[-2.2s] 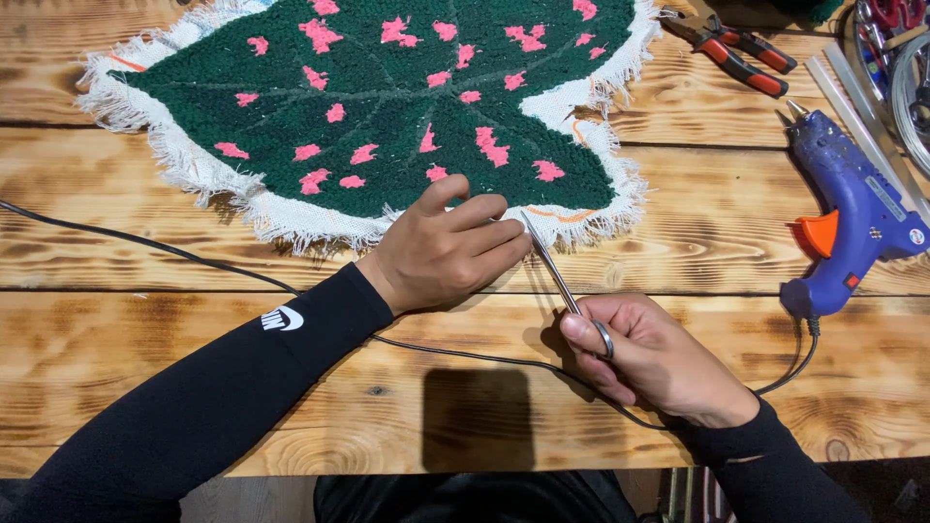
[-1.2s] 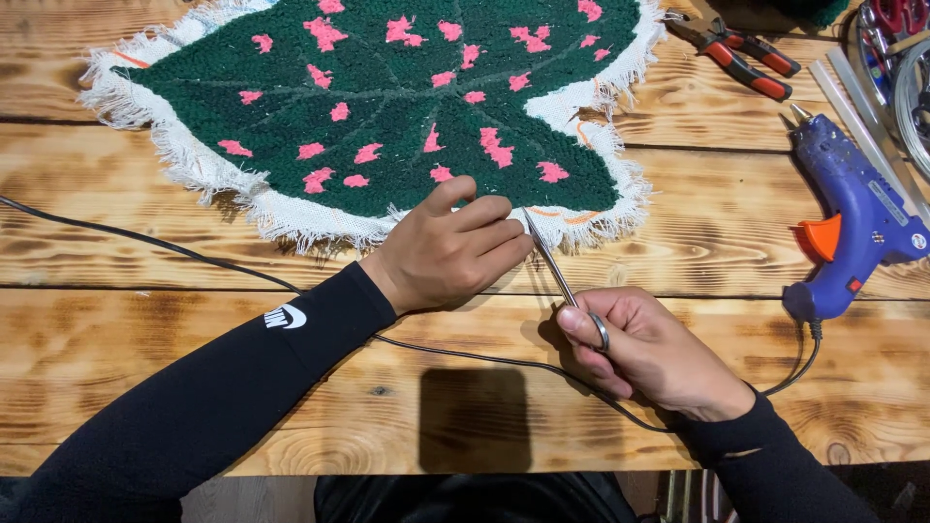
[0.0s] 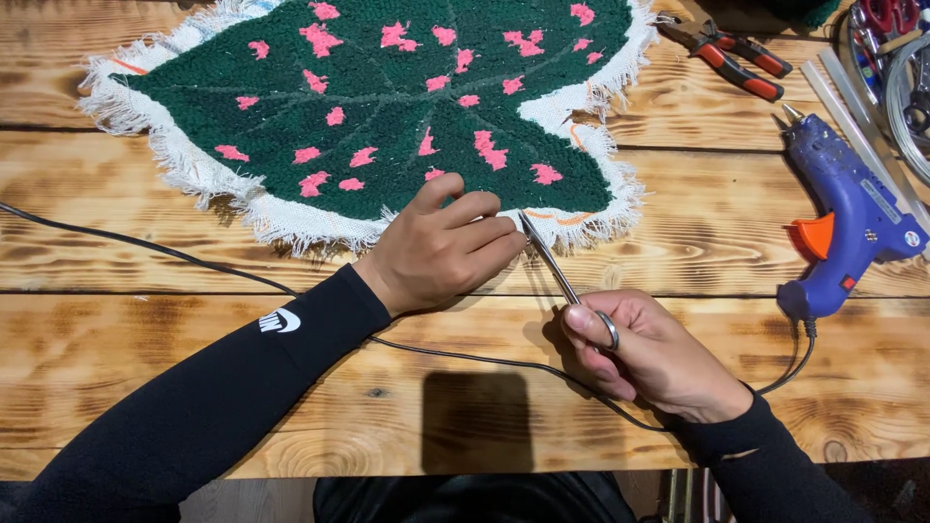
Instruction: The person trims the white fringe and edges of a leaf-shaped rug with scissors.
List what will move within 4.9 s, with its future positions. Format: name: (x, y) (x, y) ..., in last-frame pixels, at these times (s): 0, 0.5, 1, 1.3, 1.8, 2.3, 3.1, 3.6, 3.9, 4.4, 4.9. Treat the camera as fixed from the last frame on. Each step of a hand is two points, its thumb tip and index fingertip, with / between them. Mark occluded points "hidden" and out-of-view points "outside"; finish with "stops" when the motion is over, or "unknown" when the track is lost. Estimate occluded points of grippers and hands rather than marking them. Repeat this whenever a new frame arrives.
left hand: (506, 251)/(517, 238) (508, 250)/(515, 235) (474, 241)/(488, 201) (484, 223)/(480, 224) (490, 239)/(493, 231) (489, 241)/(501, 226) (491, 241)/(501, 226) (493, 238)/(502, 228) (493, 239)/(500, 228) (495, 239)/(499, 228) (477, 230)/(483, 206)
right hand: (573, 308)/(598, 355) (564, 308)/(588, 352) (590, 303)/(603, 351) (583, 305)/(591, 348) (580, 314)/(601, 363) (566, 315)/(589, 366) (559, 309)/(587, 362) (548, 309)/(583, 356) (556, 303)/(585, 350) (551, 302)/(585, 351) (574, 310)/(599, 361)

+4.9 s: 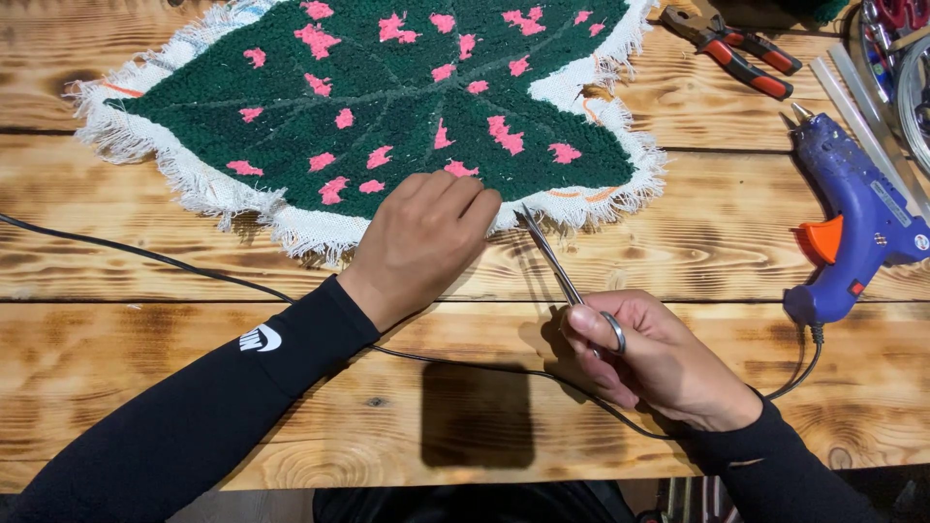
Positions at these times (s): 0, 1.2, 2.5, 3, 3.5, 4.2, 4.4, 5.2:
metal scissors: (562, 276) (554, 276) (548, 268) (543, 262) (546, 262) (539, 256) (539, 256) (550, 256)
green leaf-shaped rug with pink spots and white fringe: (397, 105) (414, 102) (415, 99) stops
left hand: (479, 230)/(486, 207) (487, 236)/(491, 227) (487, 236)/(501, 214) (490, 235)/(501, 219) stops
right hand: (576, 312)/(601, 362) (575, 309)/(594, 357) (560, 300)/(584, 349) (556, 297)/(580, 346) (558, 293)/(581, 343) (547, 289)/(578, 338) (544, 291)/(576, 339) (562, 292)/(591, 337)

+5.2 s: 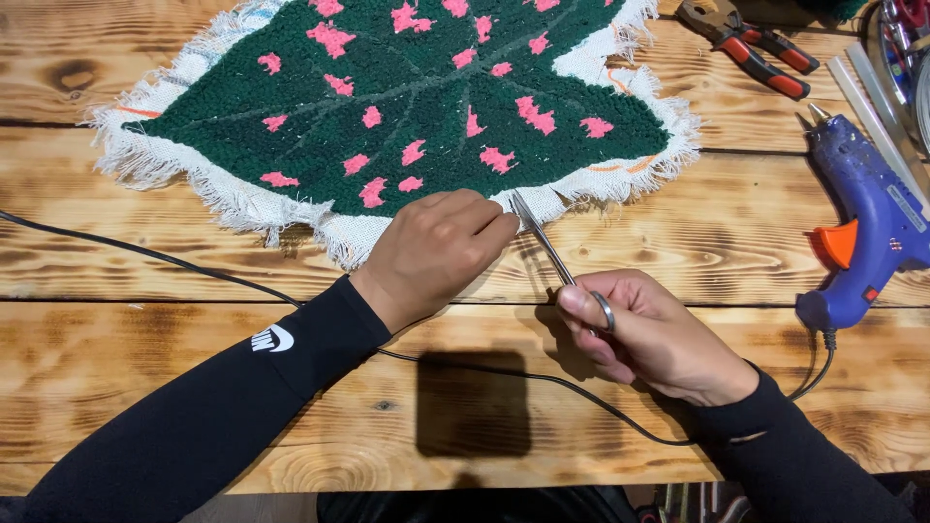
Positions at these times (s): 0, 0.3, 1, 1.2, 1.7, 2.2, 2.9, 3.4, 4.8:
metal scissors: (555, 259) (569, 273) (575, 291) (567, 283) (576, 289) (569, 282) (579, 278) (581, 272) (572, 275)
left hand: (496, 240)/(507, 227) (491, 239)/(505, 224) (492, 239)/(508, 223) (495, 241)/(496, 235) (497, 235)/(504, 229) (498, 238)/(500, 233) (476, 230)/(476, 220) (482, 240)/(489, 231) (478, 244)/(483, 224)
right hand: (567, 294)/(596, 340) (585, 307)/(608, 355) (595, 326)/(621, 379) (588, 322)/(610, 371) (596, 325)/(621, 371) (588, 310)/(608, 358) (606, 309)/(612, 362) (610, 301)/(607, 354) (609, 293)/(610, 346)

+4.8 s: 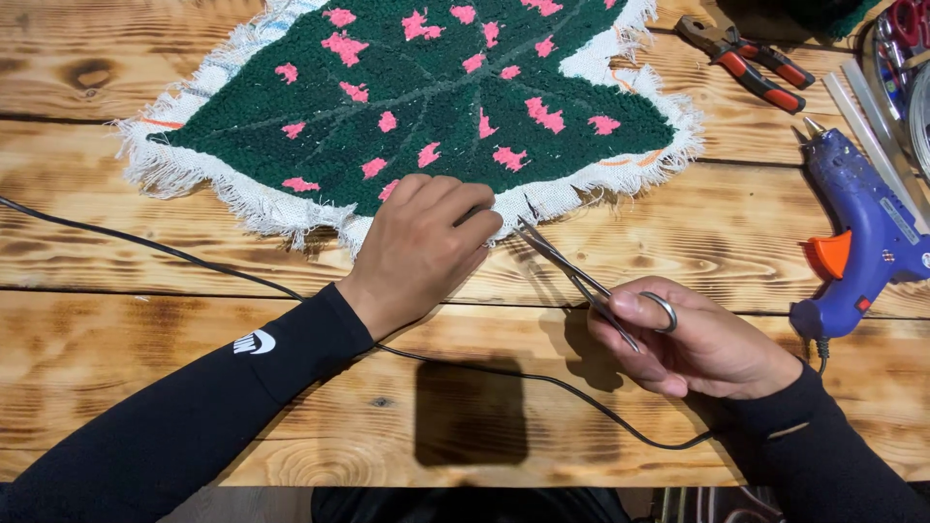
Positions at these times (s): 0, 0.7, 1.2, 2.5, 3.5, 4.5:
metal scissors: (581, 278) (560, 280) (568, 274) (546, 271) (539, 272) (559, 288)
left hand: (486, 244)/(492, 224) (480, 250)/(482, 244) (477, 246)/(491, 228) (476, 242)/(484, 231) (480, 244)/(479, 237) (471, 240)/(479, 228)
right hand: (619, 297)/(619, 350) (594, 302)/(603, 353) (602, 296)/(605, 347) (562, 299)/(598, 347) (548, 311)/(583, 348) (584, 310)/(609, 355)

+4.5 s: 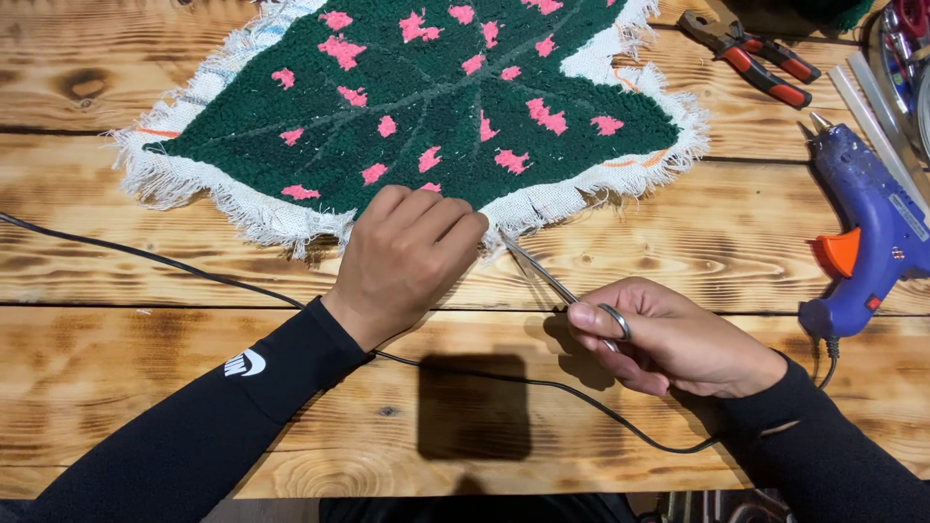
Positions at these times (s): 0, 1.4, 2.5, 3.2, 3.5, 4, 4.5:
metal scissors: (555, 286) (581, 291) (566, 289) (548, 291) (538, 287) (522, 294) (518, 298)
left hand: (466, 239)/(473, 227) (480, 243)/(497, 211) (462, 234)/(471, 211) (438, 256)/(447, 241) (442, 254)/(453, 241) (445, 259)/(457, 242) (443, 260)/(461, 241)
right hand: (580, 308)/(606, 352) (617, 323)/(633, 372) (595, 307)/(596, 367) (582, 320)/(592, 373) (562, 321)/(573, 370) (546, 325)/(562, 373) (532, 333)/(560, 374)

